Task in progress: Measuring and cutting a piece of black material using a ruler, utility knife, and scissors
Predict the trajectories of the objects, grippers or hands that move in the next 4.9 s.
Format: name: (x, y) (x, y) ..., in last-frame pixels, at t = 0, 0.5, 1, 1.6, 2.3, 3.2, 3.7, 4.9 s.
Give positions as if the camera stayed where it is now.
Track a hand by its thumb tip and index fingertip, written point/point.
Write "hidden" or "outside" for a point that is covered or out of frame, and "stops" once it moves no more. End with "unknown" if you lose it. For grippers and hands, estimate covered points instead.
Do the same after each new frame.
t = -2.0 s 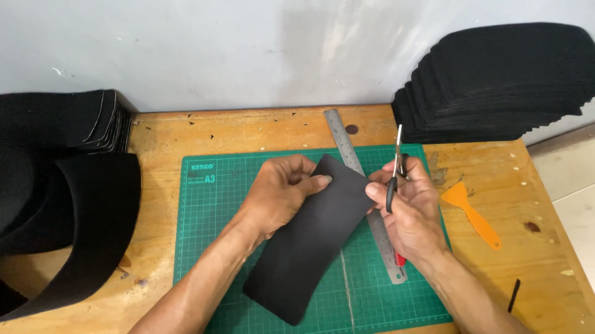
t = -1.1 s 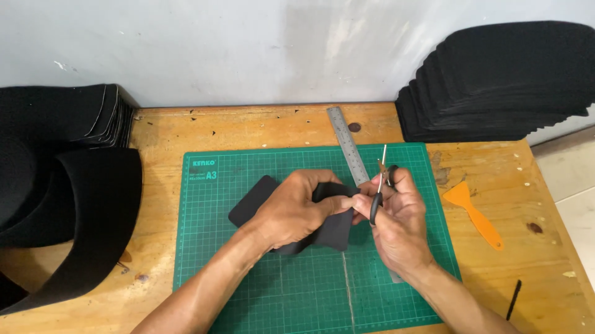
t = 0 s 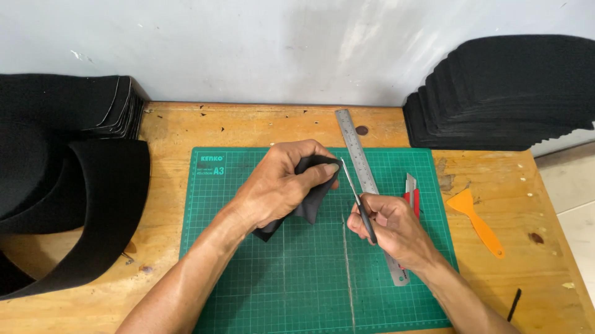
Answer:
black rectangular piece of material: (312, 199) (312, 202) (311, 202) (320, 209) (331, 216) (316, 211) (305, 210) (295, 213)
black-handled scissors: (358, 200) (356, 202) (356, 202) (356, 201) (362, 205) (356, 204) (352, 206) (352, 211)
left hand: (329, 173)/(339, 176) (331, 175)/(340, 177) (330, 176)/(340, 178) (339, 170)/(346, 176) (347, 178)/(358, 183) (338, 178)/(348, 187) (329, 184)/(341, 190) (327, 186)/(335, 195)
right hand: (344, 218)/(356, 232) (338, 220)/(353, 235) (338, 220)/(353, 234) (338, 218)/(347, 232) (341, 219)/(346, 232) (339, 224)/(349, 239) (335, 229)/(351, 244) (340, 234)/(354, 245)

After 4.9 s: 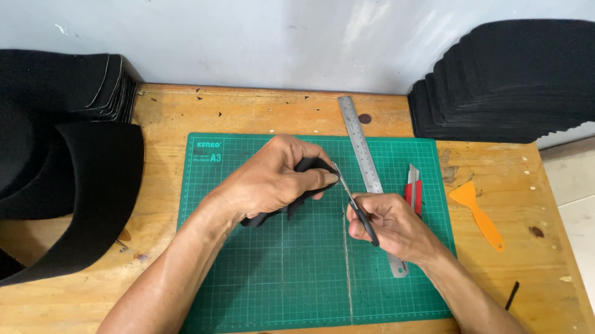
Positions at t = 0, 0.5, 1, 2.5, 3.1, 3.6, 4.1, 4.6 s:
black rectangular piece of material: (295, 203) (292, 204) (288, 205) (313, 203) (310, 203) (307, 202) (302, 200) (294, 201)
black-handled scissors: (353, 202) (354, 200) (353, 204) (362, 193) (360, 193) (358, 192) (357, 193) (355, 198)
left hand: (329, 176)/(337, 185) (326, 180)/(333, 189) (326, 183)/(332, 189) (341, 168)/(351, 171) (341, 171)/(350, 174) (339, 172)/(348, 173) (335, 172)/(343, 177) (333, 180)/(337, 183)
right hand: (341, 226)/(355, 236) (344, 223)/(359, 236) (344, 228)/(357, 238) (349, 212)/(353, 224) (350, 215)/(354, 225) (343, 212)/(354, 226) (345, 212)/(359, 229) (345, 221)/(360, 234)

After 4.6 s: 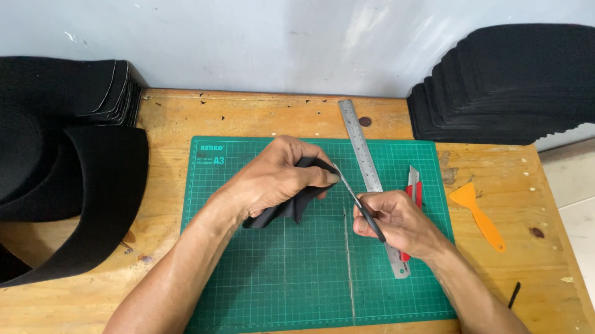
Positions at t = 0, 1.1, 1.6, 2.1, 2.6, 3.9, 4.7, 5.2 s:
black rectangular piece of material: (297, 202) (319, 205) (322, 206) (324, 207) (319, 204) stops
black-handled scissors: (357, 200) (361, 191) (361, 192) (360, 192) (361, 190) (363, 199) (362, 198) (370, 184)
left hand: (335, 182)/(339, 184) (340, 160)/(344, 158) (344, 163)/(350, 162) (347, 162)/(350, 162) (344, 163)/(350, 162) (340, 165)/(339, 152) (345, 161)/(338, 155) (348, 168)/(339, 155)
right hand: (347, 222)/(362, 235) (347, 212)/(361, 224) (346, 211)/(359, 228) (347, 213)/(357, 226) (346, 207)/(357, 225) (346, 219)/(355, 227) (347, 217)/(361, 230) (362, 201)/(366, 217)

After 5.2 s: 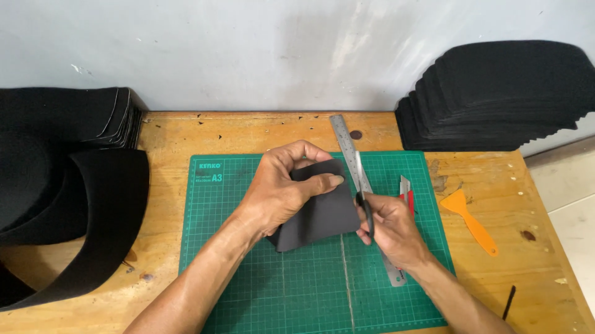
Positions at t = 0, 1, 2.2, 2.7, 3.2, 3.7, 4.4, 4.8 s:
black rectangular piece of material: (313, 215) (312, 219) (310, 221) (301, 224) (294, 244) (286, 222) (278, 216) (277, 214)
black-handled scissors: (363, 194) (385, 190) (361, 206) (372, 193) (369, 200) (366, 208) (348, 219) (348, 220)
left hand: (339, 180)/(331, 168) (340, 184)/(335, 183) (335, 173)/(336, 181) (334, 183)/(336, 183) (337, 215)/(344, 211) (317, 200)/(323, 195) (312, 195)/(316, 191) (312, 193)/(316, 188)
right hand: (356, 211)/(361, 226) (356, 215)/(369, 201) (354, 223)/(364, 235) (355, 208)/(360, 225) (347, 220)/(360, 210) (360, 231)/(376, 243) (340, 241)/(359, 251) (339, 240)/(357, 251)

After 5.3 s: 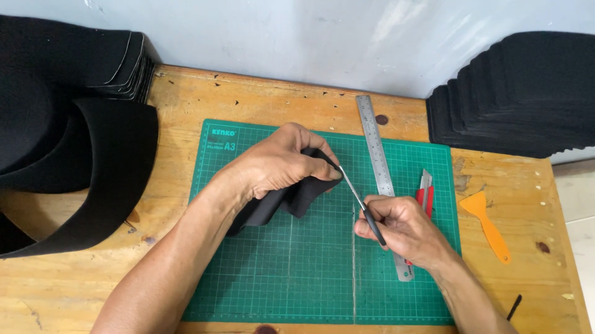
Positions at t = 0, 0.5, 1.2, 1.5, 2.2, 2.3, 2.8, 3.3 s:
black rectangular piece of material: (292, 193) (314, 234) (290, 182) (339, 221) (359, 160) (360, 159) (341, 111) (320, 110)
black-handled scissors: (363, 206) (391, 182) (511, 172) (420, 174) (472, 152) (472, 152) (357, 223) (356, 225)
left hand: (335, 174)/(337, 169) (373, 195)/(380, 193) (314, 123)/(296, 148) (375, 191)/(341, 194) (283, 140)/(290, 121) (285, 133)/(290, 119) (265, 87)/(262, 81) (269, 98)/(272, 87)
right hand: (352, 226)/(371, 240) (372, 199)/(392, 179) (469, 178)/(464, 163) (394, 189)/(423, 175) (440, 161)/(461, 155) (441, 161)/(462, 155) (356, 249)/(369, 219) (366, 245)/(387, 247)

